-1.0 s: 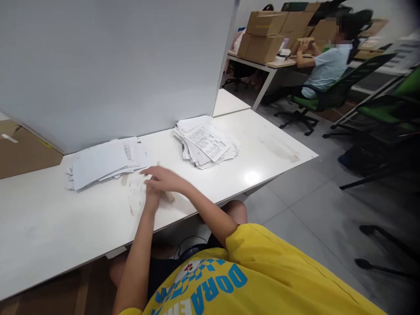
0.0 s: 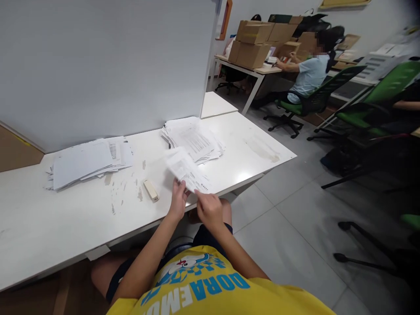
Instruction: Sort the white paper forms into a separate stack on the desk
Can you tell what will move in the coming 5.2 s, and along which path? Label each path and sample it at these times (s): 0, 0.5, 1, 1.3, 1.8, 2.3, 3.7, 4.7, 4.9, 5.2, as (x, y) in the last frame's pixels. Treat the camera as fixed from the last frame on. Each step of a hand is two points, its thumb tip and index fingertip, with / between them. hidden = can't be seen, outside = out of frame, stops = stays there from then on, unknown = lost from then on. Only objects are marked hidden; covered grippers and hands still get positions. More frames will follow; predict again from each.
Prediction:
densely printed paper form set: (188, 171) (182, 163) (180, 194) (184, 176) (170, 149) (169, 159) (173, 167) (173, 168) (175, 170) (178, 171)
left hand: (185, 181)/(181, 173) (172, 178)/(167, 173) (164, 178)/(157, 170) (170, 177)/(155, 161) (155, 162)/(145, 162) (161, 166)/(142, 154) (165, 169)/(160, 164) (162, 166)/(153, 157) (163, 168)/(153, 157) (170, 164)/(159, 147)
right hand: (201, 200)/(193, 190) (203, 170)/(202, 161) (194, 175)/(191, 171) (201, 169)/(198, 167) (195, 166)/(193, 157) (193, 169)/(192, 165) (197, 163)/(196, 157) (191, 165)/(190, 159) (191, 168)/(191, 163) (194, 166)/(192, 163)

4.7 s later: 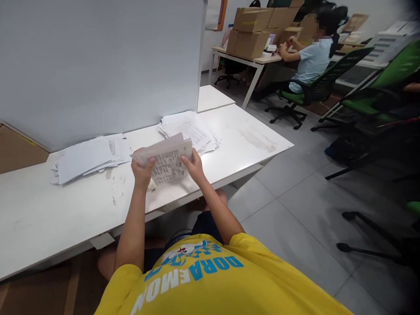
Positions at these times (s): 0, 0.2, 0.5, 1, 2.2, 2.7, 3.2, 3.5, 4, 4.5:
densely printed paper form set: (165, 160) (167, 162) (170, 162) (173, 175) (175, 196) (128, 174) (87, 154) stops
paper form set with printed table: (194, 133) (194, 133) (194, 133) (194, 133) (194, 133) (194, 133) (194, 133) (194, 133) (194, 133) (181, 121)
left hand: (154, 158)/(146, 150) (155, 160)/(146, 150) (161, 155)/(151, 141) (163, 173)/(164, 168) (155, 183)/(164, 180) (156, 181)/(160, 173) (150, 175)/(153, 167) (149, 174)/(152, 168) (180, 172)/(179, 161) (182, 156)/(176, 145)
right hand: (182, 156)/(182, 151) (183, 159)/(184, 155) (184, 157)/(184, 155) (185, 179)/(183, 176) (178, 202)/(182, 205) unknown

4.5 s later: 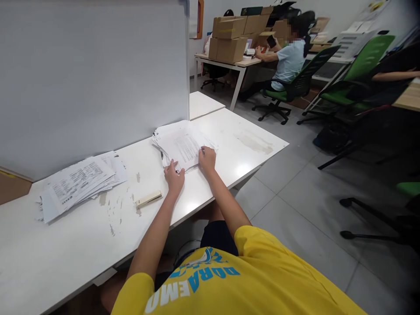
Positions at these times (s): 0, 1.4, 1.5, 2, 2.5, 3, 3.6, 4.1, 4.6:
paper form set with printed table: (185, 145) (187, 157) (185, 157) (183, 162) (193, 159) (205, 173) (193, 178) (207, 208) (195, 242)
left hand: (182, 170)/(174, 159) (182, 167)/(177, 159) (179, 165)/(182, 160) (181, 167)/(178, 165) (189, 174)/(187, 168) (194, 187)/(176, 169) (192, 190)/(187, 185) (194, 195)/(193, 187) (167, 196)/(174, 187)
right hand: (201, 151)/(200, 148) (205, 160)/(203, 155) (205, 160)/(203, 156) (207, 162)/(205, 160) (215, 163)/(209, 162) (210, 178)/(211, 170) (210, 184)/(211, 175) (216, 217)/(205, 207) (207, 238)/(190, 231)

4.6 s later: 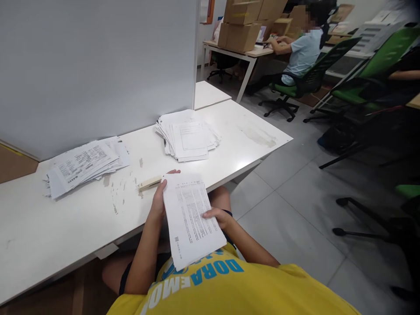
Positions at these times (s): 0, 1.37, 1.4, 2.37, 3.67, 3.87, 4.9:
paper form set with printed table: (192, 220) (196, 181) (197, 181) (196, 178) (102, 166) (86, 164) (86, 164)
paper form set with box outline: (192, 138) (192, 138) (192, 138) (192, 138) (192, 138) (192, 138) (182, 136)
left hand: (167, 177)/(175, 171) (157, 178)/(157, 173) (156, 178)/(157, 173) (159, 178)/(160, 178) (166, 183)/(164, 176) (164, 183)/(164, 176) (155, 179)/(160, 177)
right hand: (204, 218)/(188, 212) (192, 191)/(192, 187) (192, 191)/(192, 187) (190, 191)/(189, 192) unknown

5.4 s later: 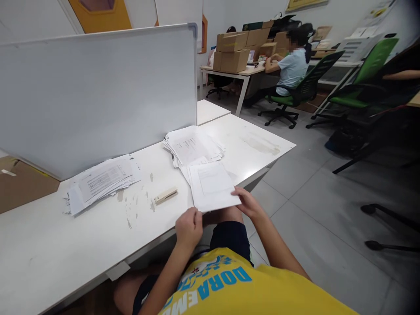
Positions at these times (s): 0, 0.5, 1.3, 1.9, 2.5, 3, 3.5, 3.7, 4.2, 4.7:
paper form set with box outline: (211, 186) (213, 207) (193, 182) (188, 175) (181, 170) (189, 174) (191, 189) (187, 193) (211, 224) (215, 191)
left hand: (196, 208)/(198, 215) (195, 210)/(201, 209) (180, 182)/(177, 182) (180, 177)/(176, 175) (177, 176)/(162, 168) (177, 181)/(166, 172) (176, 190)/(170, 180) (173, 194)/(165, 184) (193, 209)/(190, 202) (171, 190)/(171, 184)
right hand: (229, 191)/(224, 190) (242, 216)/(234, 212) unknown

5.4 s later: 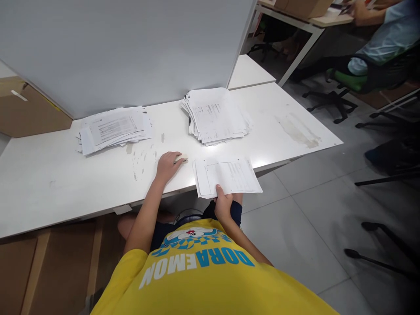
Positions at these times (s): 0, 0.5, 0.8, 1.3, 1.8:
paper form set with box outline: (227, 176) (226, 168) (219, 167) stops
right hand: (218, 185)/(217, 181) (227, 179)/(231, 169) (213, 175)/(213, 173) (208, 178)/(210, 185) (209, 178)/(210, 180)

